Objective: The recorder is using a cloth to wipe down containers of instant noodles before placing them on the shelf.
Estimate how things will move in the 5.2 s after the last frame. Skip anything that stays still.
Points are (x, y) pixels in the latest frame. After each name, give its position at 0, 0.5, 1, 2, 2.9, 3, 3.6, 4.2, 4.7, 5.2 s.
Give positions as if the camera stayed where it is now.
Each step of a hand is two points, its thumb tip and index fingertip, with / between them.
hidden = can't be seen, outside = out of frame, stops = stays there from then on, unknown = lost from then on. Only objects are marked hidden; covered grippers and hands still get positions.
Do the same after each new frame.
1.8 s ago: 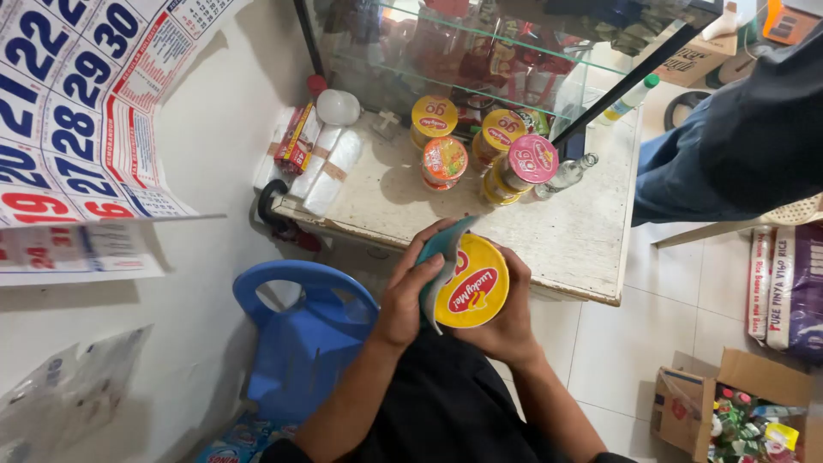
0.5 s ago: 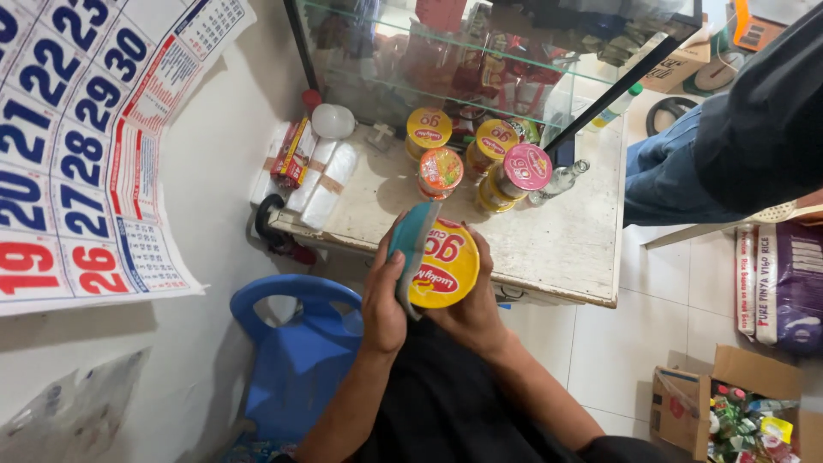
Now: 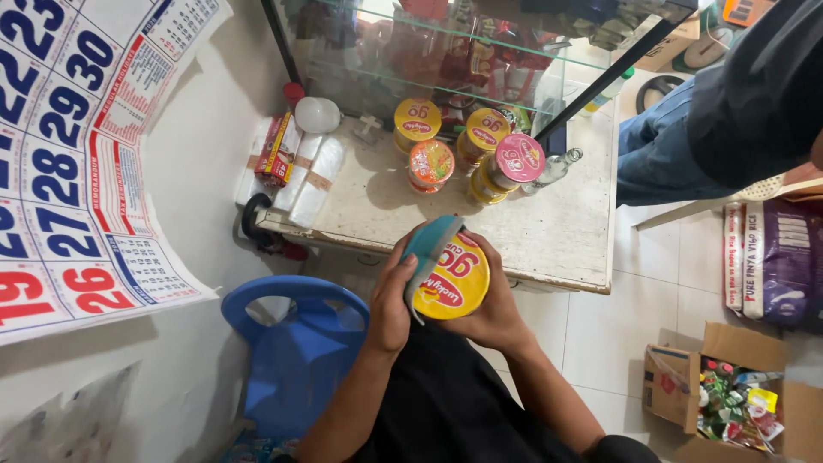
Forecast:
yellow instant noodle cup: (450, 277) (456, 276) (453, 298) (464, 299) (490, 243) (490, 257) (543, 157) (558, 146) (517, 125) (484, 118)
teal and gray cloth: (428, 252) (429, 261) (433, 268) (438, 263) (427, 235) (432, 239) (482, 143) (490, 125) (476, 109) (433, 94)
left hand: (414, 260)/(426, 223) (419, 263)/(429, 230) (417, 278)/(429, 244) (417, 299)/(424, 252) (419, 245)/(427, 229) (426, 242)/(422, 217) (507, 194)/(474, 97) (490, 135)/(506, 85) (454, 158)/(458, 136) (423, 109)/(426, 70)
right hand: (437, 322)/(478, 228) (429, 319)/(492, 240) (439, 341)/(484, 255) (422, 348)/(498, 271) (448, 287)/(526, 205) (442, 324)/(523, 207) (497, 207)/(587, 107) (524, 200)/(601, 99) (498, 183)/(561, 73) (475, 153)/(491, 81)

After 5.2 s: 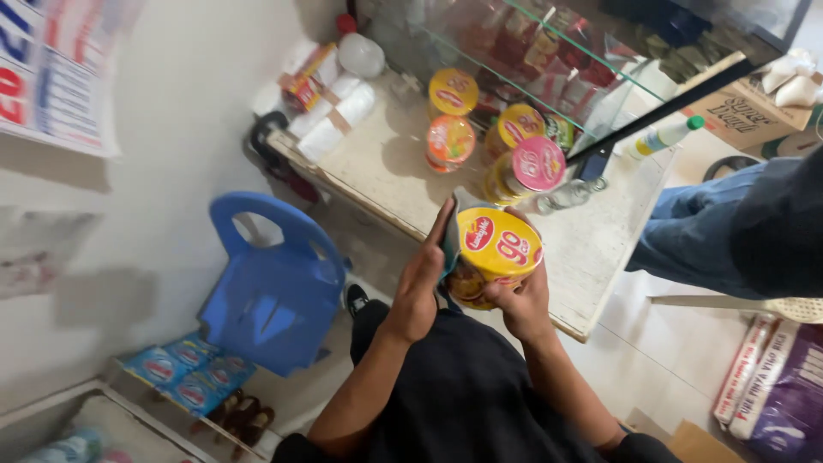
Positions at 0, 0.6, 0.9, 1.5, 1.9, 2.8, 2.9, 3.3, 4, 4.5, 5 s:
yellow instant noodle cup: (494, 253) (435, 234) (417, 231) (394, 277) outside outside outside outside outside outside outside
teal and gray cloth: (453, 231) (382, 207) (355, 215) (332, 305) outside outside outside outside outside outside outside
left hand: (439, 249)/(451, 200) (373, 230)/(408, 238) (355, 227)/(402, 229) (326, 335)/(361, 313) outside outside outside outside outside outside outside
right hand: (475, 288)/(509, 217) (418, 280)/(469, 193) (397, 285)/(450, 187) (378, 319)/(422, 235) outside outside outside outside outside outside outside

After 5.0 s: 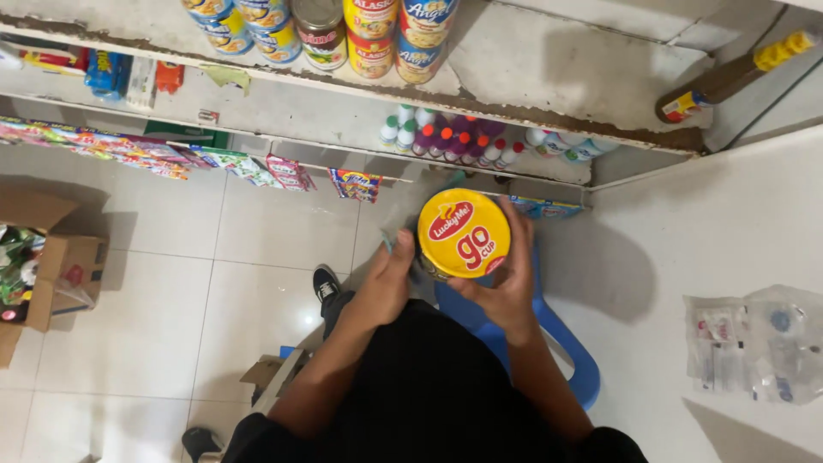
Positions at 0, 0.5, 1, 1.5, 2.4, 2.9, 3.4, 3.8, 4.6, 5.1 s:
yellow instant noodle cup: (464, 234) (479, 215) (507, 215) (521, 214) (515, 219) (506, 233) (498, 245) (502, 221) (520, 220) (511, 242)
teal and gray cloth: (401, 229) (419, 236) (436, 235) (447, 232) (445, 230) (441, 233) (432, 233) (435, 247) (454, 230) (499, 219)
left hand: (400, 233)/(437, 233) (422, 262)/(428, 238) (430, 249)/(450, 245) (445, 258)/(470, 251) (447, 249)/(472, 244) (445, 243)/(475, 248) (430, 235)/(470, 234) (436, 227)/(445, 232) (463, 242)/(482, 232) (507, 257)/(510, 218)
right hand: (444, 284)/(505, 202) (449, 277)/(522, 198) (470, 263)/(559, 207) (475, 259)/(542, 210) (478, 268)/(538, 217) (485, 285)/(525, 230) (469, 302)/(532, 214) (466, 283)/(556, 220) (489, 262)/(536, 219) (471, 261)/(524, 200)

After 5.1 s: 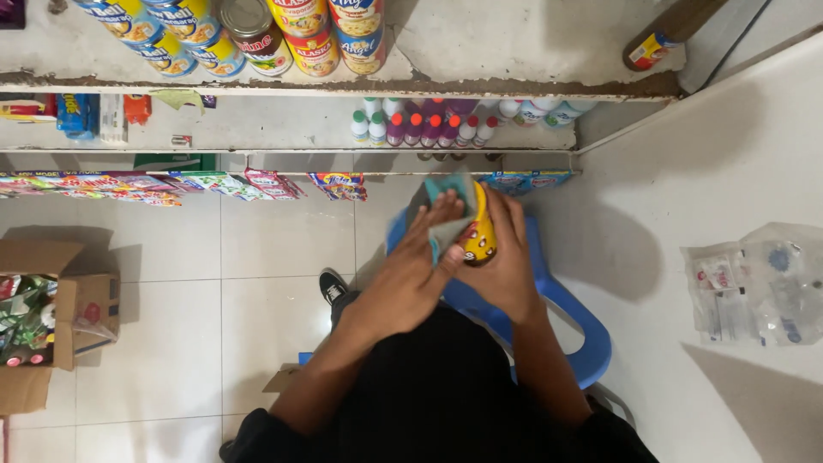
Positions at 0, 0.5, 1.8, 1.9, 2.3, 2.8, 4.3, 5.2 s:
yellow instant noodle cup: (476, 229) (464, 247) (491, 208) (496, 210) (461, 203) (460, 210) (320, 270) (291, 255)
teal and gray cloth: (450, 210) (435, 217) (413, 225) (393, 216) (404, 224) (398, 235) (252, 269) (227, 276)
left hand: (460, 247)/(464, 207) (444, 230)/(454, 204) (412, 204)/(402, 233) (387, 183)/(394, 208) (410, 244)/(434, 234) (396, 225)/(427, 234) (238, 255)/(295, 253) (196, 262)/(256, 257)
right hand: (440, 254)/(480, 185) (437, 281)/(464, 207) (466, 241)/(512, 188) (486, 246)/(514, 196) (428, 249)/(469, 195) (434, 254)/(493, 204) (312, 307)/(336, 229) (282, 296)/(296, 229)

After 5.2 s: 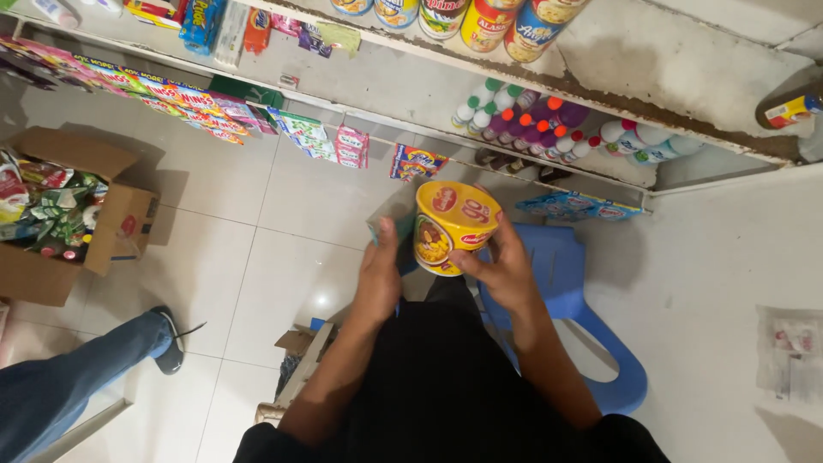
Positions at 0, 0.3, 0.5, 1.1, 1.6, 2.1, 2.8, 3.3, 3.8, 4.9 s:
yellow instant noodle cup: (454, 225) (447, 228) (448, 228) (458, 235) (469, 235) (484, 223) (467, 227) (492, 221) (469, 232) (465, 233)
teal and gray cloth: (395, 229) (387, 229) (385, 233) (397, 235) (398, 232) (414, 228) (402, 230) (421, 229) (410, 235) (409, 234)
left hand: (391, 208)/(409, 218) (390, 215)/(406, 226) (399, 219)/(406, 218) (408, 223)/(425, 220) (408, 226)/(425, 244) (412, 230)/(434, 232) (417, 230)/(429, 217) (437, 233)/(448, 216) (435, 233)/(434, 218) (430, 226)/(447, 237)
right hand: (439, 263)/(462, 201) (435, 265)/(462, 197) (434, 265)/(455, 203) (444, 264)/(467, 209) (462, 256)/(476, 207) (480, 248)/(497, 207) (450, 251)/(483, 204) (472, 242)/(507, 199) (458, 248)/(485, 203) (455, 250)/(478, 204)

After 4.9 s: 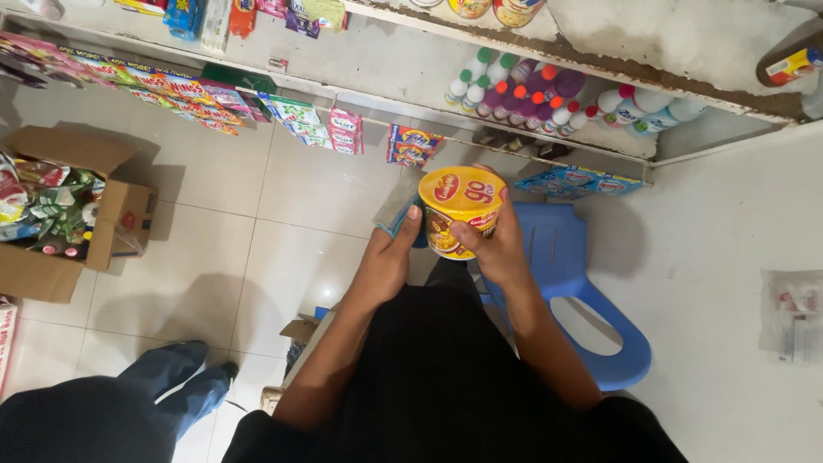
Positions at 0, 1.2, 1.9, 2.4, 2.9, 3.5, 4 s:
yellow instant noodle cup: (459, 210) (456, 208) (456, 210) (459, 203) (459, 208) (460, 206) (474, 202)
left hand: (421, 202)/(441, 215) (411, 206)/(417, 248) (400, 203)/(411, 246) (413, 207)/(420, 246) (402, 206)/(420, 233) (404, 201)/(413, 237) (412, 200)/(427, 219)
right hand: (449, 227)/(471, 179) (447, 224)/(463, 187) (447, 219)/(466, 180) (448, 213)/(468, 177) (452, 222)/(467, 184) (450, 221)/(471, 178) (473, 215)/(485, 177)

